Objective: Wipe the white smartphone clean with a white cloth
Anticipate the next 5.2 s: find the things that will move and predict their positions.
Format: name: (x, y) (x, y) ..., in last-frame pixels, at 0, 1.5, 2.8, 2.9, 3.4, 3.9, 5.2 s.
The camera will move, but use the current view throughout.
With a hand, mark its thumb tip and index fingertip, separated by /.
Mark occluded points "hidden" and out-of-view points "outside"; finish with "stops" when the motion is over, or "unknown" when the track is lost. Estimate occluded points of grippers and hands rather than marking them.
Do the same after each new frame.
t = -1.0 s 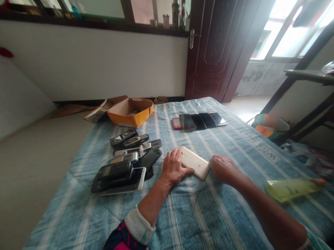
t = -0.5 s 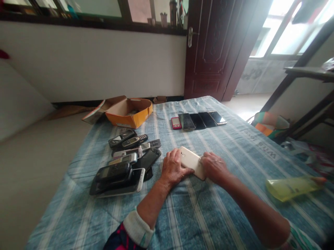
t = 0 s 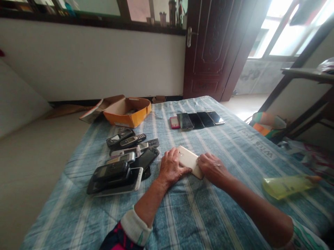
white smartphone: (191, 162) (193, 163) (192, 161) (192, 161) (190, 160) (186, 158) (183, 156)
small white cloth: (198, 160) (201, 152) (201, 149) (201, 149) (205, 151) (205, 157) (194, 159)
left hand: (191, 170)/(181, 150) (191, 170)/(182, 151) (190, 172)/(191, 151) (190, 171)/(189, 150) (192, 169)/(184, 146) (190, 165)/(179, 147) (190, 161)/(176, 150)
right hand: (201, 165)/(201, 167) (204, 152)/(201, 156) (203, 149)/(198, 147) (203, 148)/(199, 146) (204, 146)/(200, 144) (203, 152)/(197, 152) (198, 159)/(194, 163)

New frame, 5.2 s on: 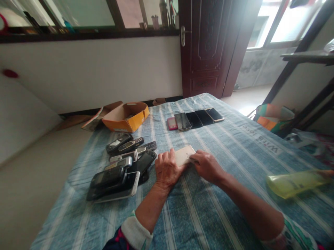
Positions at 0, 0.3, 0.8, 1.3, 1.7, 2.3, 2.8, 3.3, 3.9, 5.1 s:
small white cloth: (192, 160) (185, 159) (185, 154) (187, 150) (187, 148) (184, 153) (172, 172) (185, 163) (181, 166) (192, 151)
left hand: (188, 162)/(173, 152) (186, 162)/(174, 151) (186, 165)/(175, 153) (180, 171)/(172, 155) (176, 174)/(172, 157) (177, 174)/(171, 157) (166, 167)/(167, 155) (163, 168)/(167, 156) (164, 167)/(167, 156) (169, 167)/(168, 156)
right hand: (196, 160)/(192, 164) (190, 164)/(188, 168) (187, 161)/(184, 161) (188, 157)/(184, 154) (187, 153)/(186, 152) (186, 157)/(184, 156) (175, 176)/(175, 176) (186, 169)/(184, 169) (184, 170)/(185, 174) (196, 153)/(189, 154)

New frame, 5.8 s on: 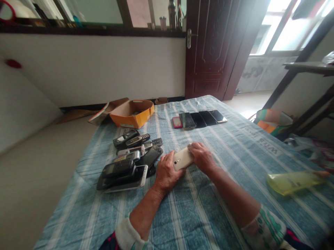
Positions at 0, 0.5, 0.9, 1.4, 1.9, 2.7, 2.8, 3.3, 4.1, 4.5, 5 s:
small white cloth: (190, 147) (184, 149) (187, 146) (196, 146) (197, 151) (186, 160) (186, 159) (183, 160) (188, 156) (185, 159) (193, 152)
left hand: (182, 168)/(176, 152) (182, 167)/(176, 152) (181, 168)/(176, 152) (182, 168)/(177, 152) (182, 168)/(177, 153) (183, 167)/(178, 155) (183, 167)/(178, 156) (180, 167)/(177, 163) (182, 166)/(178, 161) stops
right hand: (190, 151)/(187, 150) (186, 153)/(183, 153) (188, 150)/(185, 150) (201, 150)/(194, 147) (202, 159)/(198, 161) (194, 170)/(189, 172) (194, 169)/(189, 172) (187, 166)/(187, 170) (191, 163)/(191, 166) (189, 164)/(189, 167) (195, 159)/(196, 162)

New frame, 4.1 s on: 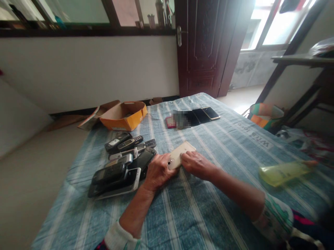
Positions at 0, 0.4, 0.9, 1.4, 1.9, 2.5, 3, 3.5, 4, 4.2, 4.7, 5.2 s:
small white cloth: (182, 156) (179, 159) (187, 152) (180, 148) (182, 146) (182, 148) (180, 149) (184, 142) (194, 145) (190, 140) (181, 144) (182, 144)
left hand: (176, 167)/(172, 162) (176, 167)/(171, 162) (176, 168)/(172, 161) (177, 168)/(172, 161) (177, 169)/(173, 163) (177, 169)/(173, 164) (178, 169)/(173, 163) (179, 171)/(172, 158) (178, 168)/(170, 152) (178, 166)/(172, 150) (177, 164)/(175, 152) (177, 165)/(176, 151)
right hand: (185, 163)/(186, 165) (183, 165)/(184, 167) (190, 159)/(190, 162) (183, 153)/(183, 154) (184, 152)/(185, 154) (183, 154)/(183, 156) (182, 154)/(183, 156) (186, 146)/(185, 149) (196, 142)/(191, 145) (193, 141)/(186, 144) (184, 146)/(183, 150) (185, 147)/(183, 150)

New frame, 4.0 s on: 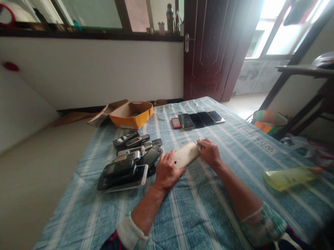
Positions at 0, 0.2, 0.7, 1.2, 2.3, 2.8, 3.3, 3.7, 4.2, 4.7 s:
small white cloth: (199, 145) (196, 140) (187, 144) (188, 143) (184, 149) (202, 141) (202, 143) (205, 149) (205, 150) (206, 152)
left hand: (183, 167)/(177, 151) (183, 165)/(179, 148) (183, 163)/(182, 150) (183, 163)/(183, 149) (184, 163)/(184, 152) (184, 162)/(183, 151) (184, 164)/(183, 150) (184, 163)/(183, 150) stops
right hand: (202, 143)/(196, 145) (199, 141)/(192, 143) (190, 145)/(189, 149) (191, 146)/(189, 149) (186, 150)/(185, 153) (204, 142)/(201, 143) (203, 143)/(196, 143) (207, 147)/(204, 149) (207, 151)/(201, 152) (208, 152)/(205, 154)

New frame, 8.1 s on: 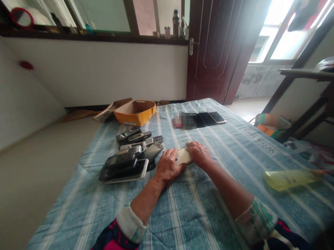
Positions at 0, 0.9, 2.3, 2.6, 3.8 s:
small white cloth: (188, 146) (193, 152) (200, 146) (197, 148) (201, 146)
left hand: (184, 164)/(179, 151) (184, 164)/(179, 154) (185, 166)/(178, 151) (184, 162)/(174, 147) (181, 164)/(185, 159)
right hand: (189, 150)/(188, 152) (195, 159)/(191, 158) (202, 150)/(198, 153) (200, 152)/(196, 155) (204, 144)/(198, 142)

